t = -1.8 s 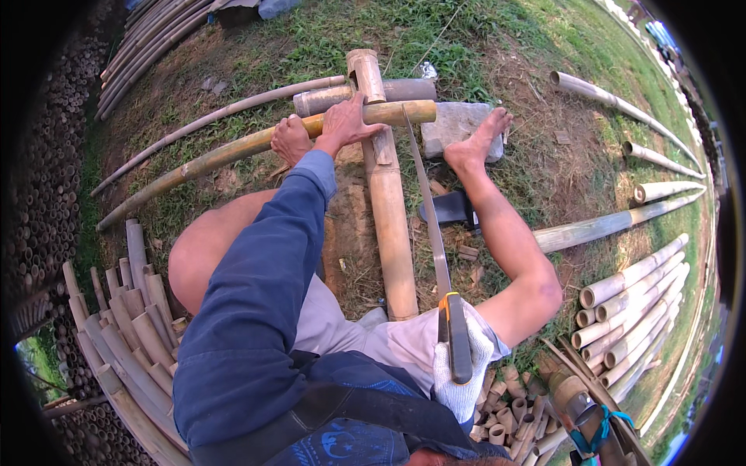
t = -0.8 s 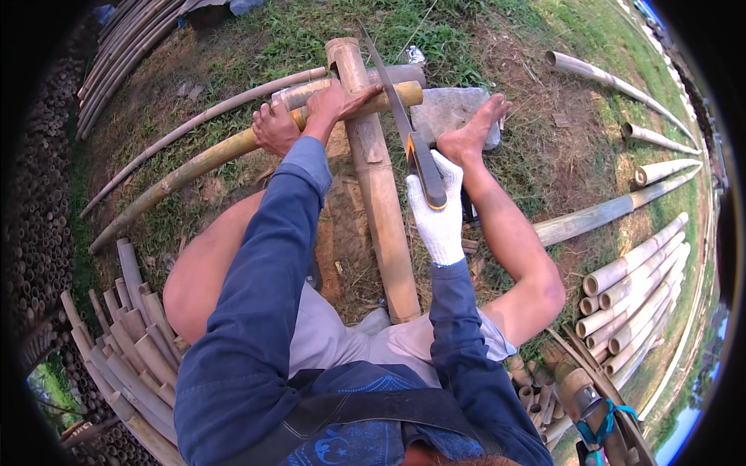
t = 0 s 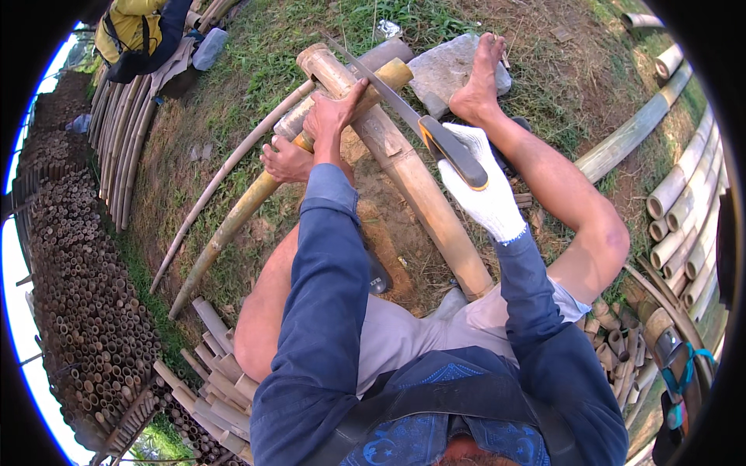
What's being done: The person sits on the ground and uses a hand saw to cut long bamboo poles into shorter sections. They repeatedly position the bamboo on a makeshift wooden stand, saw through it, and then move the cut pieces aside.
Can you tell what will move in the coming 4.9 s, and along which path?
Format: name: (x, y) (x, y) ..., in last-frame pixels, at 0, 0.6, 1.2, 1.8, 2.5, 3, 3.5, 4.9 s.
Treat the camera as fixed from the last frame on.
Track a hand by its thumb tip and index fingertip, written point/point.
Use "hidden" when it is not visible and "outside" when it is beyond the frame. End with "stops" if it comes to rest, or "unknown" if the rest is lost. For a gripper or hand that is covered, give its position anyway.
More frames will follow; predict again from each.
hand saw with yellow and black handle: (416, 120) (423, 116) (387, 102) (430, 154) (405, 118) (422, 136) (430, 144) (394, 99)
long yellow-green bamboo pole: (259, 192) (262, 191) (258, 192) (263, 192) (266, 187) (271, 184) (281, 183) (208, 253)
left hand: (370, 83)/(314, 96) (369, 84)/(325, 96) (368, 89)/(325, 97) (366, 95)/(327, 106) (372, 94)/(330, 105) (367, 96)/(328, 108) (364, 94)/(328, 109) (411, 85)/(404, 76)
right hand: (444, 174)/(447, 135) (459, 160)/(464, 131) (415, 152)/(418, 117) (455, 205)/(457, 165) (433, 174)/(436, 139) (447, 200)/(449, 159) (449, 210)/(451, 169) (414, 157)/(417, 118)

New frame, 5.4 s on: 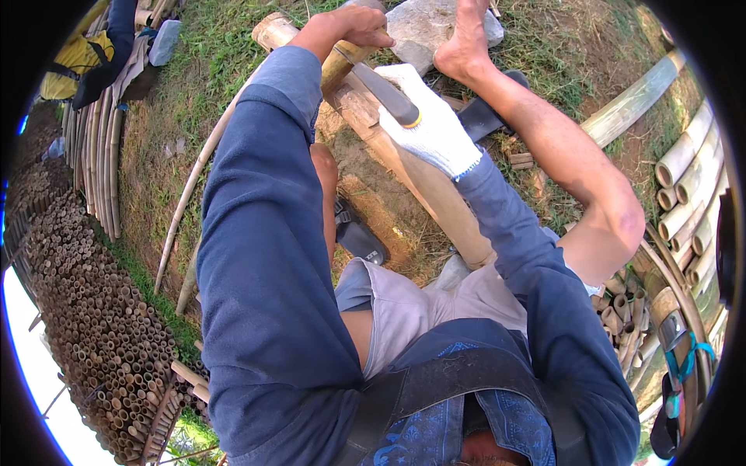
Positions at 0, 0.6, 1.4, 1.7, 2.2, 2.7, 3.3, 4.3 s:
hand saw with yellow and black handle: (358, 69) (347, 60) (418, 159) (363, 96) (359, 84) (419, 90) (412, 117) (412, 117)
short yellow-green bamboo offcut: (359, 42) (362, 42) (347, 52) (344, 48) (369, 19) (459, 141) (593, 367) (589, 367)
left hand: (385, 46)/(373, 35) (389, 46)/(372, 34) (379, 52)/(365, 36) (379, 47)/(367, 33) (403, 14)/outside (470, 93)/(439, 63) (486, 344)/(524, 291) (452, 408)/(447, 367)
right hand: (389, 128)/(386, 87) (368, 104)/(365, 68) (459, 216)/(452, 170) (405, 154)/(396, 109) (387, 138)/(385, 97) (436, 181)/(440, 115) (585, 345)/(600, 355) (528, 300)/(521, 281)

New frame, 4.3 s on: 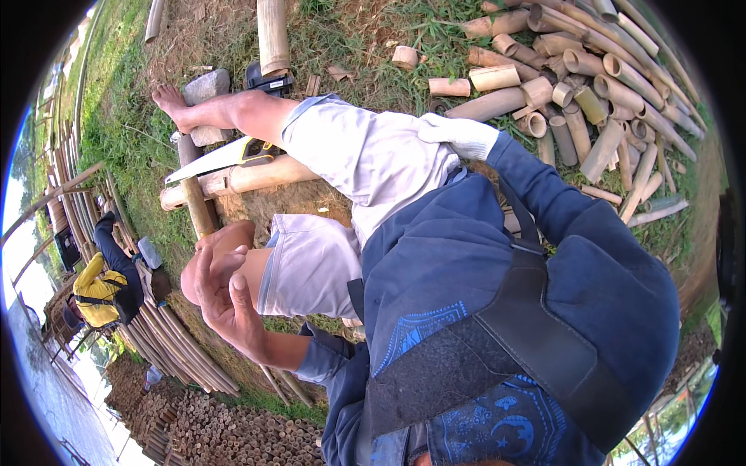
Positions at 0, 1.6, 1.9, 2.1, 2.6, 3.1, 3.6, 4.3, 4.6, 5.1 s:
long yellow-green bamboo pole: (200, 216) (250, 293) (241, 339) (291, 399) (413, 429) (444, 458) hidden hidden hidden hidden
left hand: (236, 274)/(204, 249) (239, 288)/(244, 279) (231, 337)/(233, 331) (273, 409)/(273, 407) outside/(437, 465) outside (254, 414)/(250, 417) (190, 206)/(180, 188) (193, 121)/(189, 105) (178, 26)/(156, 33)
right hand: (420, 136)/(407, 133) (178, 106)/(163, 80) (162, 135)/(150, 149) (137, 216)/(144, 199) (234, 424)/(230, 420) (160, 293)/(160, 285) (228, 108)/(223, 101) outside outside outside

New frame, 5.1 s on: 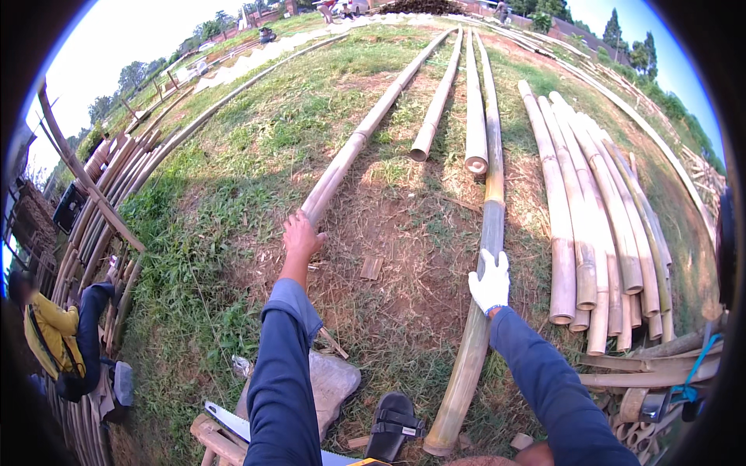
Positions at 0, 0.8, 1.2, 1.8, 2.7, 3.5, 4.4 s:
hand saw with yellow and black handle: (239, 426) (239, 426) (239, 426) (239, 426) outside hidden outside
long pale bamboo pole: (373, 119) (402, 120) (401, 155) (294, 346) (279, 416) (289, 419) (279, 405)
left hand: (322, 234)/(295, 211) (371, 235)/(352, 233) (375, 303)/(351, 292) outside outside outside outside
right hand: (473, 275)/(487, 249) (473, 276)/(485, 252) (470, 267)/(480, 243) (465, 318)/(466, 292) outside outside outside

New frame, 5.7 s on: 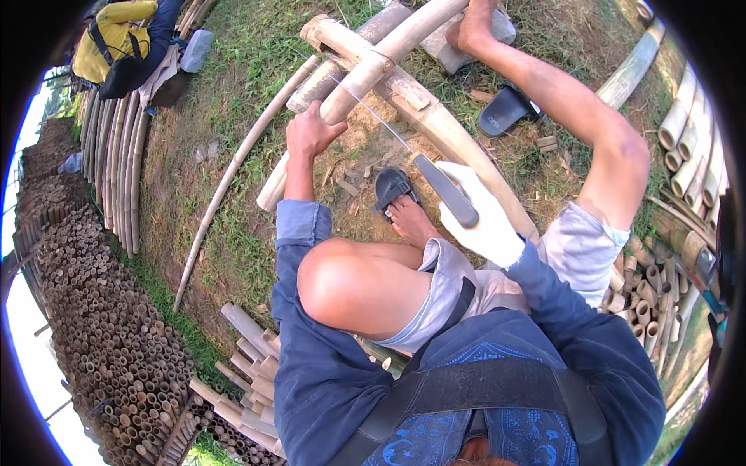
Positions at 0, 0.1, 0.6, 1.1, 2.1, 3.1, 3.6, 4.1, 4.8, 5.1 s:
hand saw with yellow and black handle: (404, 147) (446, 186) (441, 179) (428, 169) (410, 137) (371, 98) (368, 91) (361, 74) (379, 102) (418, 142)
long pale bamboo pole: (429, 17) (437, 17) (434, 13) (437, 12) (440, 10) (440, 12) (452, 6) (457, 5) (439, 9) (434, 14)
left hand: (346, 125)/(320, 112) (347, 126)/(322, 114) (344, 125)/(319, 110) (345, 122)/(321, 107) (347, 122)/(323, 111) (349, 117)/(323, 107) (347, 115)/(322, 105) (353, 112)/(329, 97) (347, 117)/(324, 106) (348, 120)/(323, 107)
right hand: (439, 208)/(438, 163) (481, 260)/(483, 215) (472, 244)/(473, 201) (466, 226)/(465, 189) (447, 197)/(444, 158) (407, 152)/(403, 115) (398, 141)/(394, 106) (389, 121)/(385, 90) (417, 153)/(410, 120) (456, 188)/(449, 155)

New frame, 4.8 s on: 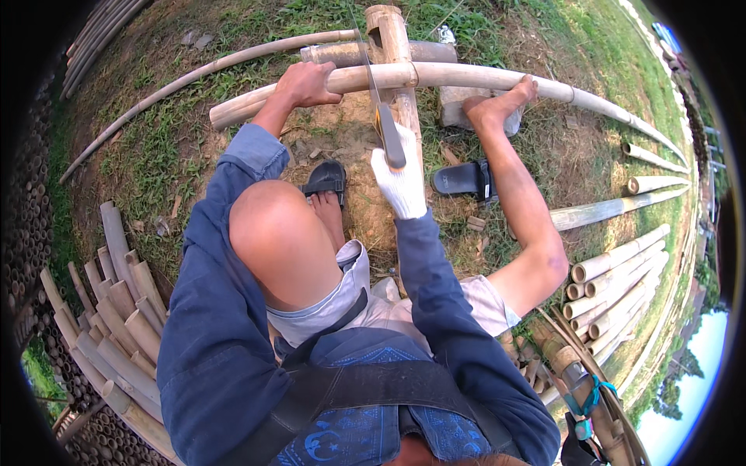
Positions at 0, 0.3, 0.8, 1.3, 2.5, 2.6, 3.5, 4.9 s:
hand saw with yellow and black handle: (380, 105) (387, 159) (396, 207) (399, 216) (382, 191) (381, 142) (344, 113) (344, 113)
long pale bamboo pole: (484, 77) (476, 77) (479, 78) (484, 79) (490, 78) (505, 85) (593, 143) (521, 89)
short pale bamboo section: hidden hidden hidden hidden (286, 101) (298, 100) (493, 321) hidden
left hand: (340, 98)/(328, 75) (337, 100)/(326, 76) (335, 103)/(325, 80) (335, 102)/(321, 81) (341, 107)/(331, 83) (343, 103)/(332, 77) (441, 102)/(431, 97) (401, 102)/(403, 58)
right hand: (380, 165)/(396, 136) (394, 213)/(408, 183) (398, 264)/(412, 231) (400, 273)/(413, 242) (387, 243)/(405, 213) (380, 193)/(398, 165) (486, 353)/(479, 307) (439, 336)/(453, 336)

